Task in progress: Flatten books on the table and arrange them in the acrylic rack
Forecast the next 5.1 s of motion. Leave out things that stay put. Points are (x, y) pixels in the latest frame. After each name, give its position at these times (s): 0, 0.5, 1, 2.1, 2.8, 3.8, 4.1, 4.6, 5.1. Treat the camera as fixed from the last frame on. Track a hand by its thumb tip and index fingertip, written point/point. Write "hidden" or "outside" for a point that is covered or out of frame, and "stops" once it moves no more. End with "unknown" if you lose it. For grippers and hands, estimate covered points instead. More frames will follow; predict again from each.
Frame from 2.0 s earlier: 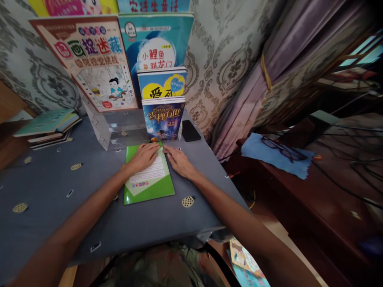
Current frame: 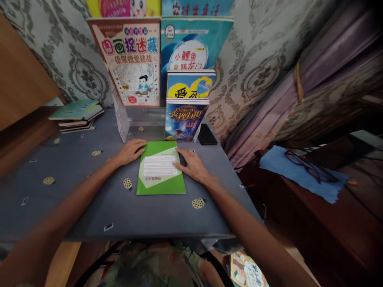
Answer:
green children's picture book: (160, 166) (160, 166) (159, 166) (149, 175) (158, 160) (160, 167) stops
left hand: (145, 150)/(148, 144) (136, 190)/(146, 184) (143, 207)/(145, 197) (129, 173)/(133, 167) (140, 149)/(138, 140) (145, 149)/(147, 147) (144, 150)/(147, 146) (144, 150)/(148, 146) (163, 154)/(169, 150)
right hand: (173, 163)/(174, 149) (173, 163)/(172, 153) (172, 179)/(167, 170) (181, 186)/(173, 182) (173, 156)/(173, 153) (156, 154)/(150, 149) (150, 152)/(143, 143) (174, 149)/(168, 145) (174, 146)/(169, 142)

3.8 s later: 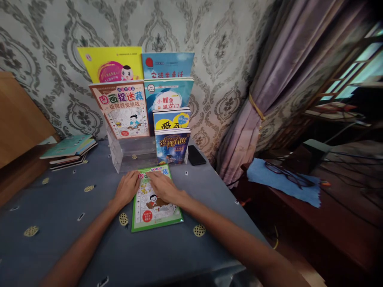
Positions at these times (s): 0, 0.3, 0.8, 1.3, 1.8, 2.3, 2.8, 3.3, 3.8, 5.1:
green children's picture book: (155, 196) (155, 196) (155, 196) (155, 196) (155, 196) (155, 196) (155, 196) (155, 196) (155, 196) (132, 206)
left hand: (139, 178)/(142, 175) (138, 179)/(142, 174) (139, 179)/(142, 174) (158, 181)/(163, 176) (167, 219)/(182, 219) (156, 202)/(165, 198) (138, 179)/(143, 175) (138, 179)/(143, 175) (138, 179)/(143, 175) (160, 199)/(156, 196)
right hand: (151, 181)/(145, 177) (144, 180)/(137, 172) (168, 174)/(162, 170) (168, 171)/(162, 167) (165, 174)/(161, 168) (165, 175)/(161, 169) (155, 181)/(151, 179) (133, 237)/(127, 222) (165, 245)/(155, 224) (170, 172)/(165, 171)

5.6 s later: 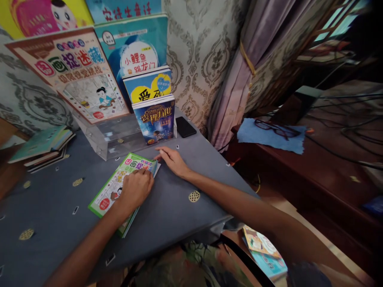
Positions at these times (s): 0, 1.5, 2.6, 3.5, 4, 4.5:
green children's picture book: (126, 191) (143, 192) (135, 182) stops
left hand: (150, 174)/(148, 179) (150, 175)/(147, 175) (154, 200)/(156, 190) (151, 200)/(156, 191) (154, 196)/(156, 193) (151, 158)/(148, 150)
right hand: (159, 150)/(152, 149) (146, 162)/(141, 158) (151, 165)/(144, 163) (158, 177)/(150, 178) (169, 207)/(161, 205) (169, 208)/(163, 208)

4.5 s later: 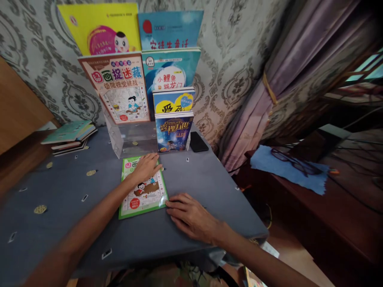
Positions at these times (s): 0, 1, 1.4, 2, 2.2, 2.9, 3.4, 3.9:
left hand: (161, 164)/(159, 157) (159, 165)/(161, 157) (152, 169)/(158, 159) (134, 169)/(136, 161) (134, 169)/(136, 162) (134, 169)/(133, 162) (133, 169)/(131, 162) (129, 161)/(130, 162)
right hand: (172, 217)/(166, 215) (142, 191)/(143, 170) (147, 188)/(147, 172) (149, 167)/(150, 157) (150, 164)/(150, 155) (149, 166)/(151, 156) (152, 189)/(153, 174) (152, 191)/(152, 175)

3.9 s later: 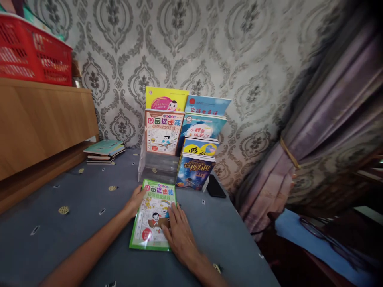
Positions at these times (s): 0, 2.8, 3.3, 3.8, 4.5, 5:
green children's picture book: (155, 213) (154, 152) (156, 147) (159, 135) (164, 131) (163, 132)
right hand: (164, 225)/(166, 208) (172, 164)/(182, 146) (173, 157)/(179, 140) (172, 145)/(178, 131) (173, 141)/(181, 123) (171, 147)/(177, 131)

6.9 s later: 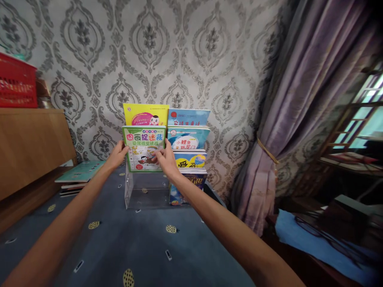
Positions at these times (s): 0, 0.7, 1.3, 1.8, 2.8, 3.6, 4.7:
left hand: (129, 146)/(130, 144) (131, 142)/(129, 139) (133, 135)/(126, 122) (166, 132)/(166, 127) (154, 133)/(152, 124) (129, 141)/(129, 142) (87, 180)/(90, 176)
right hand: (156, 152)/(164, 136) (157, 152)/(163, 139) (156, 155)/(162, 144) (156, 158)/(161, 146) (157, 164)/(161, 152) (153, 178)/(156, 165) (142, 228)/(142, 209)

